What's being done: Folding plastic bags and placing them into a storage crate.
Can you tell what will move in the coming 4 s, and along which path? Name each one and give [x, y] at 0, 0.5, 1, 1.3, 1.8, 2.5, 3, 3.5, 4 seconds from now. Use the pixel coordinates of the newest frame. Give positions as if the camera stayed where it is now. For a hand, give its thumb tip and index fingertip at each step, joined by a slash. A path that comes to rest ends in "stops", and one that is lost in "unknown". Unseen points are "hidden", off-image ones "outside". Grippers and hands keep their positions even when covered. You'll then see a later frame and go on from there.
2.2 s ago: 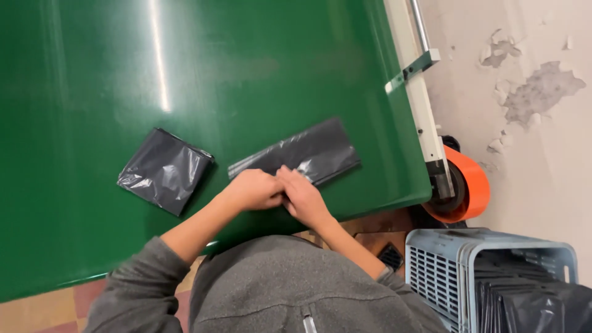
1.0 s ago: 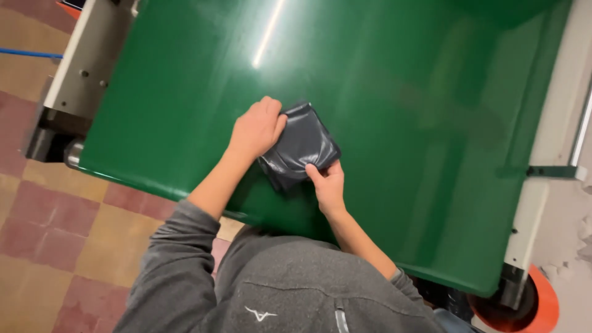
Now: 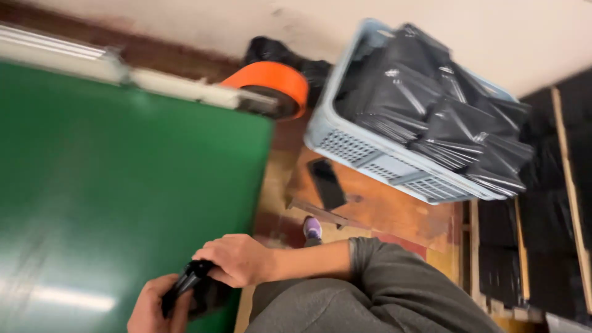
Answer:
dark gray plastic bag: [196, 289] [473, 75] [454, 87] [457, 102] hidden hidden hidden hidden hidden
left hand: [189, 289]/[175, 280] [306, 196]/[297, 178] [321, 202]/[311, 186] [311, 233]/[298, 221] outside outside outside outside outside
right hand: [210, 278]/[196, 259] [494, 77]/[492, 75] [454, 92]/[466, 64] [439, 102]/[437, 78] [269, 325]/[240, 320] outside outside outside outside

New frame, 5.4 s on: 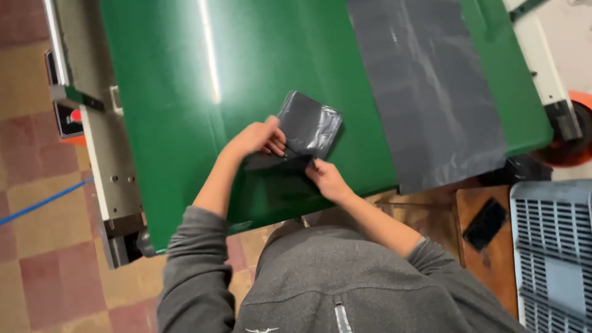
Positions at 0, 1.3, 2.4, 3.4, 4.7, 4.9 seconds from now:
dark gray plastic bag: [303, 131] [322, 140] [322, 140] [322, 140] [328, 141] [328, 136]
dark gray plastic bag: [427, 93] [434, 91] [408, 74] [457, 95] [330, 111] [332, 112]
left hand: [276, 125]/[282, 142] [441, 190]/[437, 185] [399, 63]/[386, 64] [452, 126]/[441, 127] [310, 98]/[298, 99] [313, 98]/[299, 98]
right hand: [307, 168]/[299, 164] [538, 158]/[529, 147] [420, 27]/[419, 18] [445, 141]/[438, 128] [344, 127]/[348, 108] [341, 123]/[346, 109]

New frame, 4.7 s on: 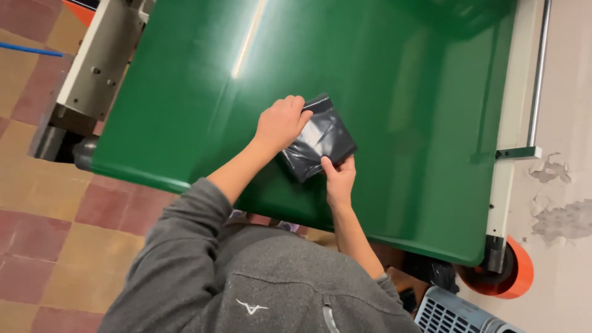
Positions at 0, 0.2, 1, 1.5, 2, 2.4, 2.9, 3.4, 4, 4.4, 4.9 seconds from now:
dark gray plastic bag: [321, 137] [321, 139] [370, 251] outside outside outside hidden hidden hidden hidden hidden
dark gray plastic bag: hidden hidden hidden hidden hidden hidden hidden [218, 137] [201, 178] [213, 199] [217, 212]
left hand: [312, 114]/[301, 108] [313, 117]/[301, 109] [353, 241]/[368, 231] outside outside outside outside [181, 291]/[188, 264] [128, 249]/[134, 220] [103, 278]/[110, 268] [164, 167]/[164, 163]
right hand: [325, 158]/[337, 144] [324, 154]/[335, 144] [390, 289]/[442, 281] outside outside outside outside [235, 287]/[246, 265] [229, 271]/[229, 248] [229, 305]/[233, 294] [268, 182]/[275, 176]

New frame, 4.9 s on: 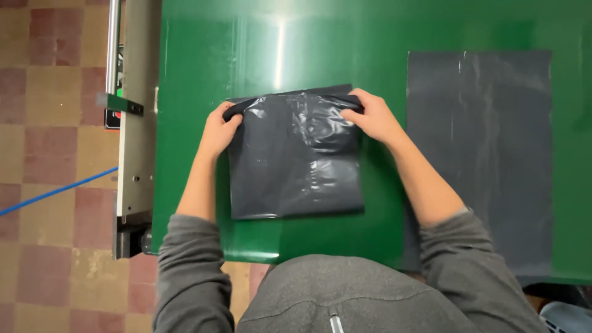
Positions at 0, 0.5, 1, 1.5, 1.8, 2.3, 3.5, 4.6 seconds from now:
dark gray plastic bag: [296, 154] [292, 146] [302, 150] [315, 169] [331, 177] [342, 186] [346, 180] [346, 180]
dark gray plastic bag: [481, 162] [481, 162] [481, 162] [481, 162] [481, 162] [481, 162] [469, 163] [462, 154]
left hand: [240, 120]/[239, 116] [246, 106]/[233, 89] [223, 116]/[261, 124] [267, 199]/[264, 193] [308, 168]/[300, 181] [336, 172]/[318, 158] [441, 191]/[444, 186] [415, 112]/[437, 120]
right hand: [342, 117]/[348, 110] [328, 100]/[333, 81] [348, 180]/[346, 173] [300, 213]/[291, 196] [307, 213]/[306, 210] [361, 238]/[353, 229] outside [559, 149]/[565, 142]

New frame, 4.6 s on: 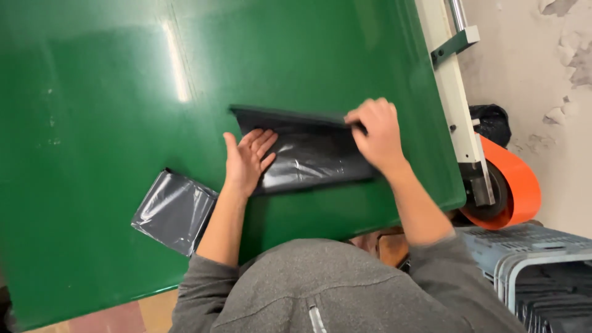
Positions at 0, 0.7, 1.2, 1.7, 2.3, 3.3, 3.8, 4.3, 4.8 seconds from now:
dark gray plastic bag: [307, 150] [315, 148] [336, 165] [364, 180] [211, 165] [351, 313] outside [546, 311] hidden
left hand: [226, 132]/[263, 128] [281, 197]/[279, 192] [315, 147]/[313, 169] [325, 210]/[321, 201] [159, 174]/[141, 168] outside outside outside outside/[273, 327]
right hand: [355, 126]/[352, 119] [326, 197]/[315, 178] [355, 194]/[347, 185] [364, 207]/[372, 190] [196, 195]/[201, 181] outside outside outside [333, 323]/[352, 310]

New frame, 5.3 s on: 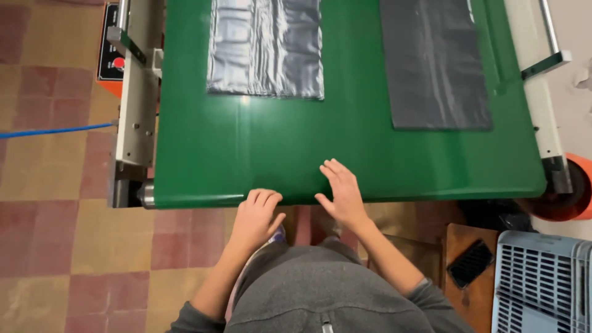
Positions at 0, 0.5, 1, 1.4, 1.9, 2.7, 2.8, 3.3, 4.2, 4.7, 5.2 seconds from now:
dark gray plastic bag: [266, 46] [274, 99] [286, 108] [306, 139] [285, 130] [299, 136] [298, 139] [301, 152] [318, 150] [368, 180] [368, 180]
dark gray plastic bag: [435, 61] [435, 61] [435, 61] [435, 61] [435, 61] [435, 61] [435, 61] [435, 61] [435, 61] [435, 61] [502, 153]
left hand: [284, 216]/[280, 198] [272, 219]/[268, 188] [277, 214]/[272, 190] [247, 231]/[251, 218] [238, 84]/[235, 79] [205, 119]/[249, 121] [211, 118]/[249, 122] [258, 180]/[259, 161] [290, 136]/[282, 143] [391, 213]/[409, 195] [472, 237]/[480, 230]
right hand: [319, 195]/[324, 166] [321, 211]/[317, 180] [325, 195]/[323, 187] [359, 222]/[352, 212] [324, 80]/[325, 74] [342, 159]/[338, 152] [340, 165]/[336, 159] [326, 180]/[322, 169] [330, 159]/[323, 158] [407, 235]/[402, 222] [494, 246]/[497, 235]

